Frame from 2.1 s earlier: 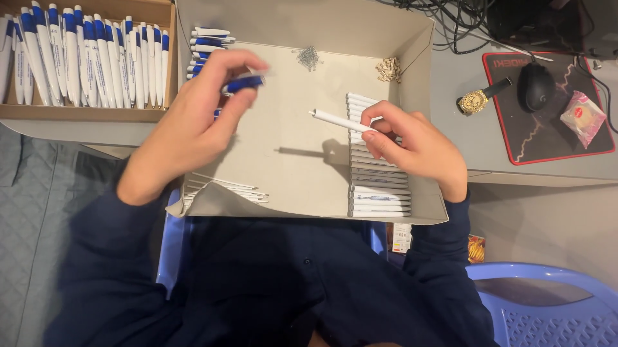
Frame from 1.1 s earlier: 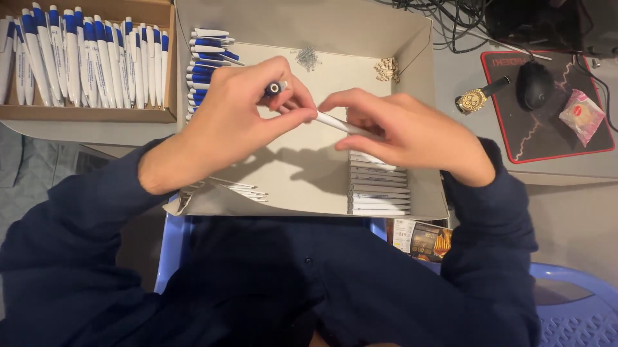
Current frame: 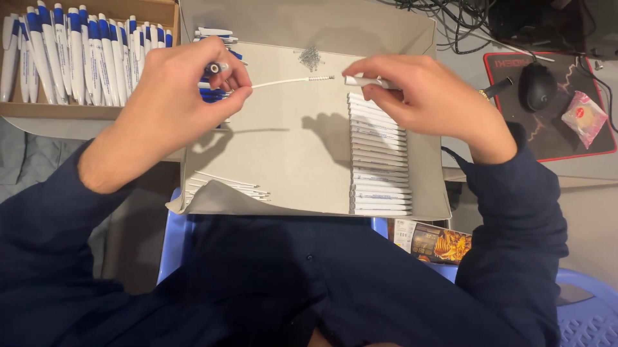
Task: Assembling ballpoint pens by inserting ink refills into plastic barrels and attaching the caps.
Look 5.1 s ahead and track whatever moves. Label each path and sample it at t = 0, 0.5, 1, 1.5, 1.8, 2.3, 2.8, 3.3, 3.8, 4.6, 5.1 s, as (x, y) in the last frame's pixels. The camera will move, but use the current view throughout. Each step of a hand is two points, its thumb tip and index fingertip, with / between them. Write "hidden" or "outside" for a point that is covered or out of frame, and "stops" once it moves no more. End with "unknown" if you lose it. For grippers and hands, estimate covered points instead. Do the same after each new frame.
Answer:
blue pen cap with white clip: (215, 68) (211, 72) (214, 76) (214, 77) (215, 77) (216, 78) (226, 93) (237, 105) (249, 139) (245, 154) (293, 118)
white pen barrel: (375, 83) (370, 152) (371, 177) (370, 181) (371, 180) hidden hidden hidden hidden hidden hidden
thin white ink refill: (290, 81) (284, 85) (288, 92) (288, 93) (289, 93) (292, 94) (300, 110) (286, 123) (263, 169) hidden hidden
small metal spring: (319, 78) (311, 83) (315, 91) (316, 93) (317, 93) (320, 94) (327, 112) hidden hidden hidden hidden
left hand: (237, 85)/(231, 87) (234, 90)/(228, 90) (242, 96)/(224, 96) (243, 97)/(214, 97) (244, 97)/(215, 97) (246, 98)/(216, 98) (258, 110)/(227, 110) (247, 123)/(231, 126) (238, 141)/(227, 148) (215, 154)/(216, 159) (278, 128)/(286, 107)
right hand: (370, 92)/(349, 78) (367, 153)/(350, 150) (369, 177)/(361, 173) (374, 179)/(364, 175) (375, 182)/(361, 174) (370, 175)/(360, 163) (345, 125)/(340, 109) (348, 111)/(344, 113) (329, 54)/(341, 56) (331, 48)/(344, 52) (314, 108)/(305, 108)

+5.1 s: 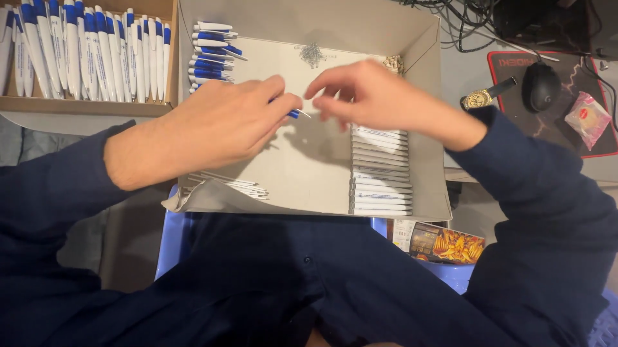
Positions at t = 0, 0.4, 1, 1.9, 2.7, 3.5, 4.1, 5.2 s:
left hand: (278, 124)/(287, 103) (282, 126)/(284, 102) (273, 106)/(289, 108) (215, 49)/(210, 43) (178, 84)/(193, 100) (191, 96)/(203, 109) (150, 30)/(140, 33) (155, 69)/(164, 56)
right hand: (315, 104)/(306, 104) (310, 125)/(281, 106) (304, 128)/(291, 125) (399, 41)/(383, 49) (373, 68)/(383, 68) (360, 139)/(359, 132) (376, 150)/(359, 156) (378, 146)/(356, 150)

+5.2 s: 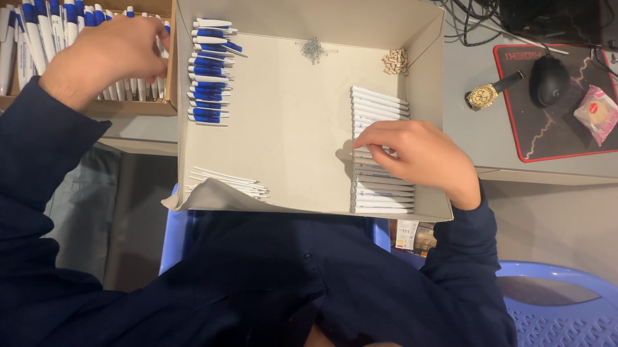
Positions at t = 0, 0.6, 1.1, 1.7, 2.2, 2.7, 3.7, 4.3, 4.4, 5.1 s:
assembled white and blue pen: hidden hidden hidden (162, 48) (153, 34) (199, 65) (314, 142) (319, 102) (323, 103) (320, 139)
left hand: (154, 67)/(163, 54) (172, 68)/(181, 41) (171, 68)/(181, 36) (170, 54)/(169, 19) (152, 17)/(138, 27) unknown
right hand: (378, 144)/(356, 148) (378, 144)/(358, 148) (377, 145)/(359, 147) (381, 144)/(359, 147) (379, 145)/(359, 152) (393, 148)/(374, 165) (364, 158)/(356, 145) (377, 114)/(378, 119) (381, 113)/(384, 119) (377, 150)/(372, 152)

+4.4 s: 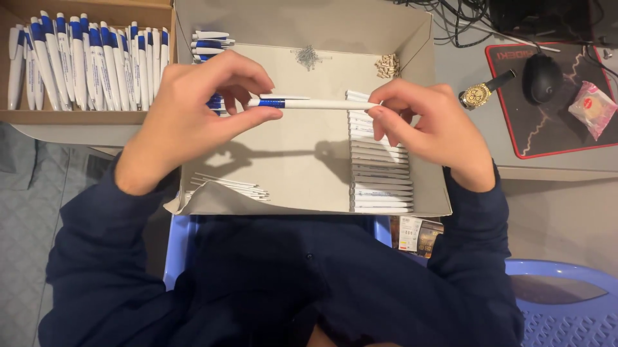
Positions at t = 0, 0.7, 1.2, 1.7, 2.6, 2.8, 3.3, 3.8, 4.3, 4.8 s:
assembled white and blue pen: (315, 104) (314, 140) (321, 141) stops
left hand: (280, 114)/(266, 90) (275, 142)/(276, 131) (280, 145)/(286, 136) (278, 149)/(286, 138) (281, 149)/(289, 139) (280, 148)/(291, 130) (279, 148)/(289, 136) stops
right hand: (372, 111)/(376, 117) (371, 149)/(367, 151) (363, 144)/(366, 159) (365, 139)/(371, 165) (364, 141)/(366, 160) (364, 138)/(368, 162) (366, 140)/(366, 159) (364, 143)/(362, 156) (366, 145)/(354, 150) (364, 147)/(348, 140)

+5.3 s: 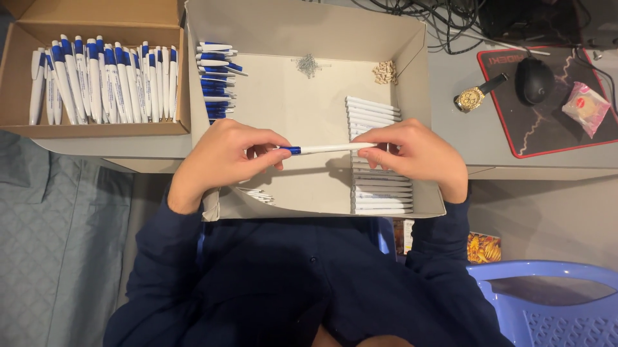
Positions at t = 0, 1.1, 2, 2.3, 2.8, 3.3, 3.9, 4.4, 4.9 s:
left hand: (281, 153)/(291, 154) (285, 158)/(294, 143) (286, 158)/(293, 145) (286, 158)/(294, 145) (287, 157)/(293, 147) (284, 155)/(292, 150) (282, 151)/(289, 158) (285, 150)/(295, 145) (283, 149)/(295, 136)
right hand: (364, 151)/(349, 146) (363, 140)/(364, 163) (364, 141)/(365, 161) (364, 142)/(362, 160) (364, 146)/(354, 153) (365, 148)/(353, 149) (368, 152)/(355, 147) (367, 150)/(354, 151) (366, 142)/(360, 159)

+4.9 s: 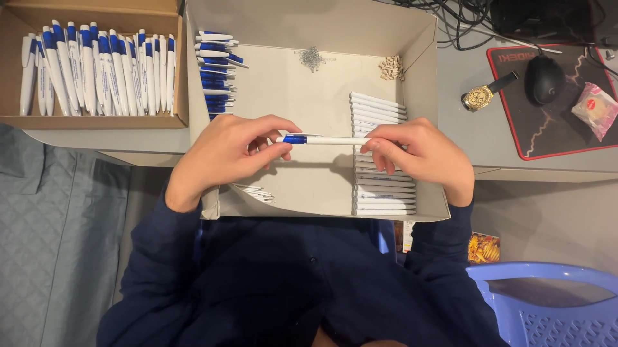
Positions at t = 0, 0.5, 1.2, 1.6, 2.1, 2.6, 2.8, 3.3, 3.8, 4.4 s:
left hand: (286, 146)/(299, 133) (284, 142)/(294, 149) (285, 139)/(284, 163) (285, 138)/(277, 167) (294, 152)/(301, 132) (288, 146)/(298, 140) (286, 140)/(300, 136) (284, 139)/(300, 139) (289, 151)/(299, 137) (284, 137)/(293, 147)
right hand: (372, 140)/(365, 158) (373, 144)/(361, 150) (374, 147)/(360, 145) (371, 149)/(358, 143) (374, 140)/(361, 149) (373, 141)/(360, 149) (373, 142)/(357, 143) stops

